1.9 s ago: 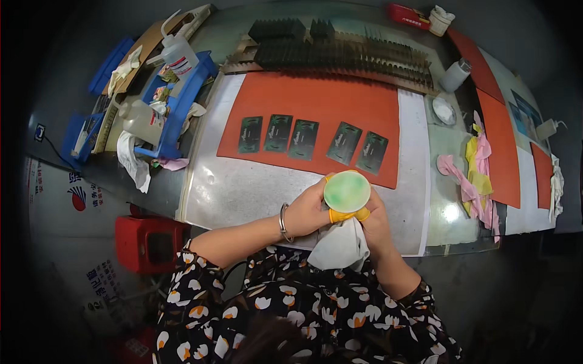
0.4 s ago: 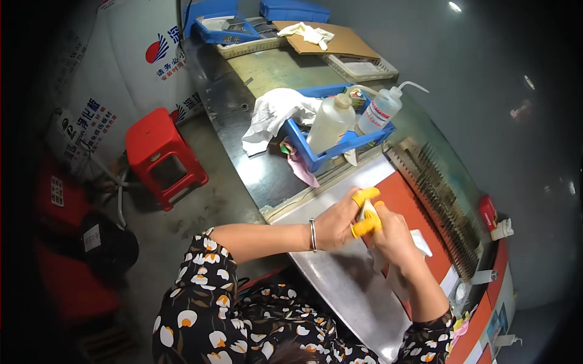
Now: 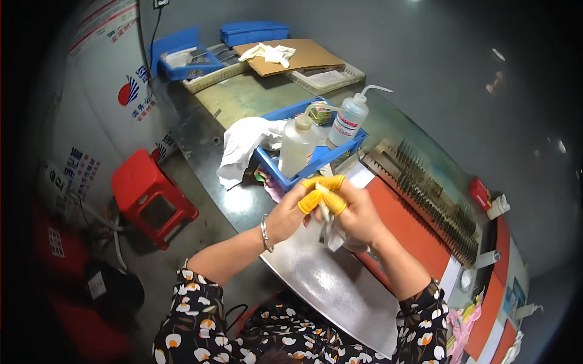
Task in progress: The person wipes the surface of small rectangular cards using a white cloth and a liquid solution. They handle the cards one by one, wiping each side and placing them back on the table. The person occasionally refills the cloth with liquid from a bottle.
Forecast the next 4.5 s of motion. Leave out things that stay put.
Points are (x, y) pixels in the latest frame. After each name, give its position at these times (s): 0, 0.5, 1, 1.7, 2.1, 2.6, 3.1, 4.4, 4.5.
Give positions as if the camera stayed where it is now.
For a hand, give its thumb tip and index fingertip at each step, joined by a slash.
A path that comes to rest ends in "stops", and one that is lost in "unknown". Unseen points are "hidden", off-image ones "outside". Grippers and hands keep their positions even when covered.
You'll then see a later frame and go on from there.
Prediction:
white cloth with round green pad: (330, 218) (340, 165) (341, 159) (436, 305) outside outside (429, 347) (379, 304) (379, 304)
left hand: (316, 195)/(326, 185) (308, 161)/(291, 133) (293, 157)/(286, 138) (343, 186)/(342, 151) (443, 330)/(456, 328) (447, 333)/(451, 334) (393, 319)/(408, 311) (337, 246)/(343, 213) (337, 246)/(343, 212)
right hand: (324, 198)/(321, 188) (353, 124)/(349, 109) (357, 112)/(348, 108) (457, 275)/(452, 267) (452, 347)/(455, 345) (428, 352)/(435, 353) (437, 329)/(441, 326) (375, 267)/(383, 265) (372, 270)/(379, 268)

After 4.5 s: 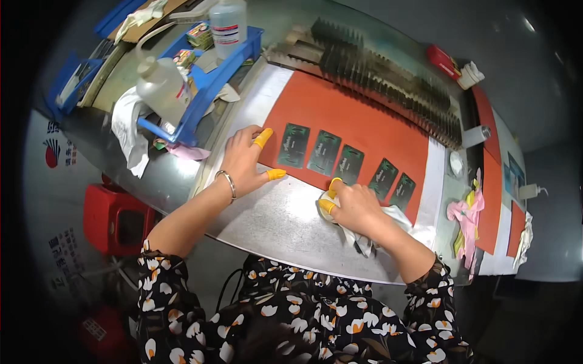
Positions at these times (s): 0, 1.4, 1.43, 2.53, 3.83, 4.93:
white cloth with round green pad: (357, 226) (415, 249) (413, 246) (430, 249) (433, 251) (436, 253)
orange-red rubber mat: (348, 143) (358, 148) (360, 146) (361, 129) stops
dark palm-print card: (324, 153) (324, 153) (324, 153) (324, 153) hidden (320, 168)
dark palm-print card: (349, 165) (349, 165) (349, 165) (349, 165) (357, 130) (336, 194)
dark palm-print card: (403, 191) (403, 191) (403, 191) (419, 223) (414, 226) (414, 226)
left hand: (280, 173)/(270, 131) (273, 161)/(270, 114) (273, 158)/(269, 112) (412, 241)/(431, 209) (348, 150)/(362, 111) (317, 190)/(331, 146)
right hand: (332, 187)/(343, 180) (438, 218)/(433, 216) (438, 213)/(433, 211) (456, 224)/(449, 218) (459, 223)/(448, 223) (453, 221)/(443, 221)

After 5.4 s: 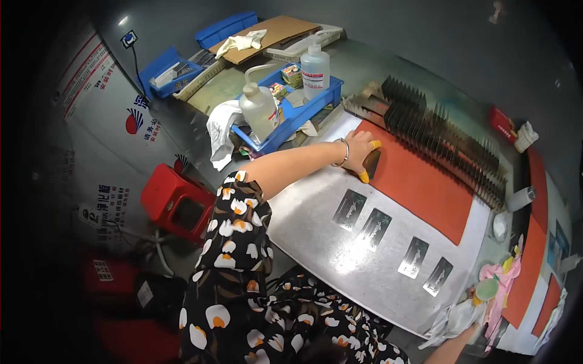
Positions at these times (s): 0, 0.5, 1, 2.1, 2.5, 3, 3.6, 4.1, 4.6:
white cloth with round green pad: (463, 314) (461, 321) (447, 313) (417, 323) (417, 279) (401, 311) (385, 268) (370, 258) (362, 251)
dark palm-print card: (372, 163) (328, 186) (315, 189) stops
left hand: (362, 180)/(378, 143) (329, 205)/(341, 168) (374, 316)/(398, 297) (376, 302)/(395, 278) (377, 305)/(393, 281) (344, 272)/(358, 246) (345, 280)/(361, 253) (316, 251)/(326, 225) (319, 260)/(331, 233)
right hand: (483, 277)/(475, 277) (483, 284)/(477, 284) (451, 282)/(456, 279) (421, 300)/(428, 297) (417, 248)/(425, 245) (399, 286)/(408, 282) (377, 231)/(389, 231) (360, 227)/(369, 220) (349, 213)/(361, 213)

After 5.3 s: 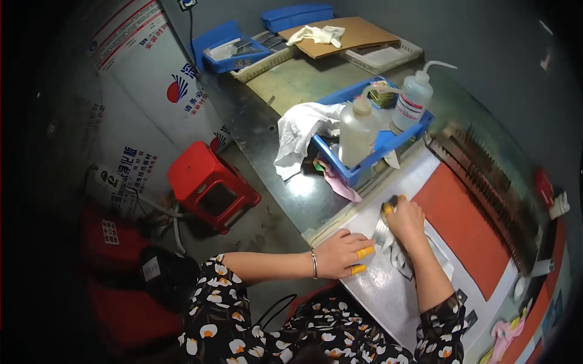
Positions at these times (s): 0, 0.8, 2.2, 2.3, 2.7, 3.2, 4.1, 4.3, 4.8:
white cloth with round green pad: (399, 246) (402, 355) outside stops
dark palm-print card: (386, 226) (386, 226) (386, 226) (386, 226) (386, 226) (386, 226) (386, 226) (389, 230) (387, 238)
dark palm-print card: (419, 252) (419, 252) (419, 252) (419, 252) (419, 252) (419, 252) (417, 264) (415, 255) (415, 255)
dark palm-print card: (436, 274) (436, 274) (436, 274) (436, 274) (436, 274) (445, 292) (433, 278) stops
dark palm-print card: (460, 297) (460, 297) (460, 297) (451, 317) (451, 300) stops
left hand: (362, 268)/(374, 249) (398, 255)/(411, 220) (436, 323)/(465, 298) (437, 324)/(465, 306) (415, 298)/(455, 266) (428, 302)/(458, 274) (403, 278)/(436, 248) (376, 251)/(410, 215) (378, 248)/(407, 225)
right hand: (389, 207)/(400, 205) (388, 341)/(391, 335) (468, 358)/(466, 356) (468, 358)/(466, 356) (469, 358)/(466, 356) (471, 360)/(468, 357) stops

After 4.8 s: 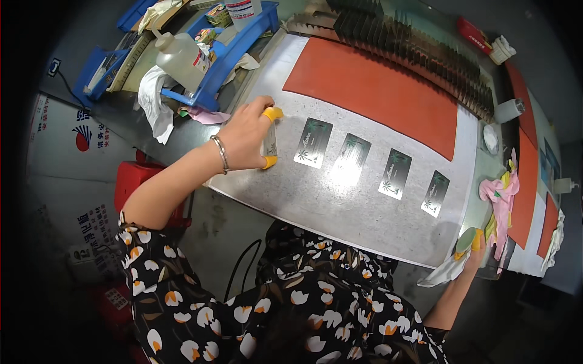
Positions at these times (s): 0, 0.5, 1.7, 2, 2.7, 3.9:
white cloth with round green pad: (455, 260) (453, 260) (425, 256) (411, 195) (382, 200) (334, 200)
left hand: (270, 155)/(283, 115) (308, 190)/(315, 157) (373, 240)/(392, 210) (366, 233)/(378, 201) (320, 217)/(329, 184) (290, 203)/(294, 177)
right hand: (474, 235)/(471, 231) (473, 236)/(468, 233) (417, 219)/(426, 218) (401, 157)/(411, 155) (366, 161)/(377, 154) (312, 161)/(325, 156)

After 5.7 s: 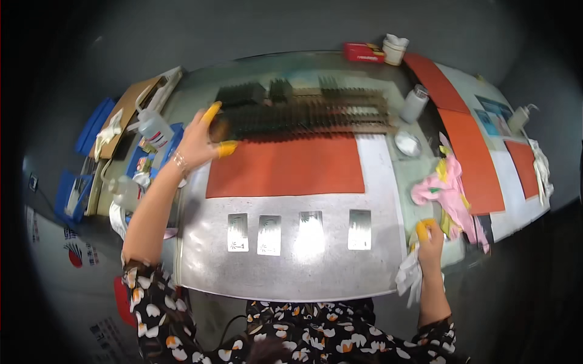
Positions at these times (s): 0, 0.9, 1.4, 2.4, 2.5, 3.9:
dark palm-print card: (219, 129) (297, 89) (303, 88) hidden hidden hidden
dark palm-print card: (269, 235) (269, 235) (269, 235) (269, 235) (269, 235) (275, 162)
dark palm-print card: (311, 233) (311, 233) (311, 233) (298, 85) stops
left hand: (230, 149)/(218, 107) (294, 100)/(295, 81) (308, 257)/(307, 205) (291, 97)/(290, 73) (292, 98)/(291, 74) (276, 184)/(277, 130)

